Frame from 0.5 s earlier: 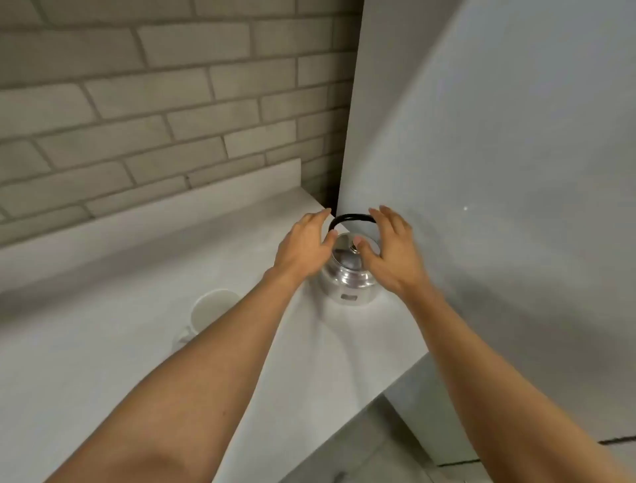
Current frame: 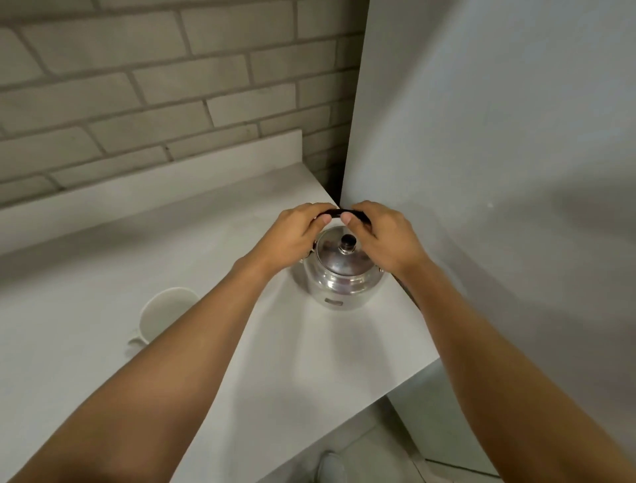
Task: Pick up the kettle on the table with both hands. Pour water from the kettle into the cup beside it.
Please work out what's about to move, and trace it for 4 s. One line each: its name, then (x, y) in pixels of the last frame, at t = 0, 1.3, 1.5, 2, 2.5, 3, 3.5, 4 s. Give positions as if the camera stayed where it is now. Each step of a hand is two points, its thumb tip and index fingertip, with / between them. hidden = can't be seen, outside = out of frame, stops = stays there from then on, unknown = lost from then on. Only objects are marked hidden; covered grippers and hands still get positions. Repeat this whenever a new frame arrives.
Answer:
silver kettle with black handle: (343, 267) (289, 346) (284, 347) (262, 327) (255, 314) (259, 309) stops
left hand: (327, 215)/(336, 210) (279, 370)/(262, 315) (274, 369)/(256, 317) (248, 344)/(227, 297) (241, 332)/(223, 289) (247, 328)/(225, 285) stops
right hand: (346, 214)/(348, 215) (257, 281)/(249, 263) (246, 280)/(238, 262) (180, 258)/(182, 243) (154, 259)/(156, 246) (145, 258)/(146, 249) (138, 261)/(141, 250) (128, 266)/(135, 255)

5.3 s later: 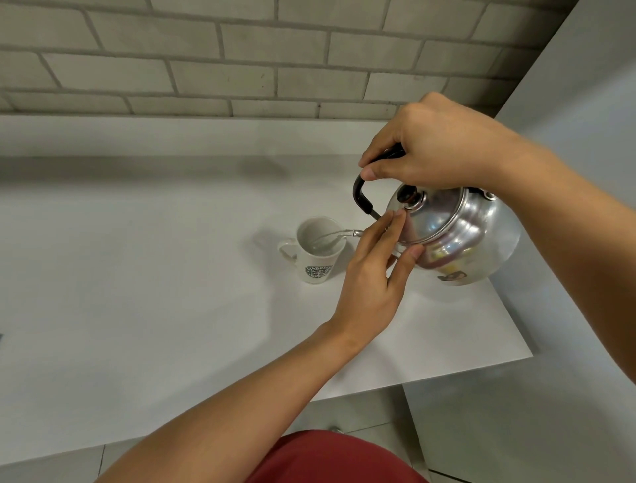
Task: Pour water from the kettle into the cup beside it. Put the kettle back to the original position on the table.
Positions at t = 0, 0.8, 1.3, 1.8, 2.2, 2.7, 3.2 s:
silver kettle with black handle: (448, 228) (435, 233) (424, 261) (446, 272) (474, 263) (466, 244) (459, 248)
left hand: (410, 244)/(397, 209) (403, 249)/(391, 214) (401, 270)/(397, 235) (414, 228)/(409, 218) (465, 204)/(478, 196) (454, 197)/(465, 192) (448, 201)/(456, 196)
right hand: (359, 168)/(355, 166) (361, 169)/(357, 165) (419, 186)/(416, 175) (467, 211)/(467, 204) (504, 211)/(504, 202) (509, 219)/(507, 203) (509, 219)/(503, 206)

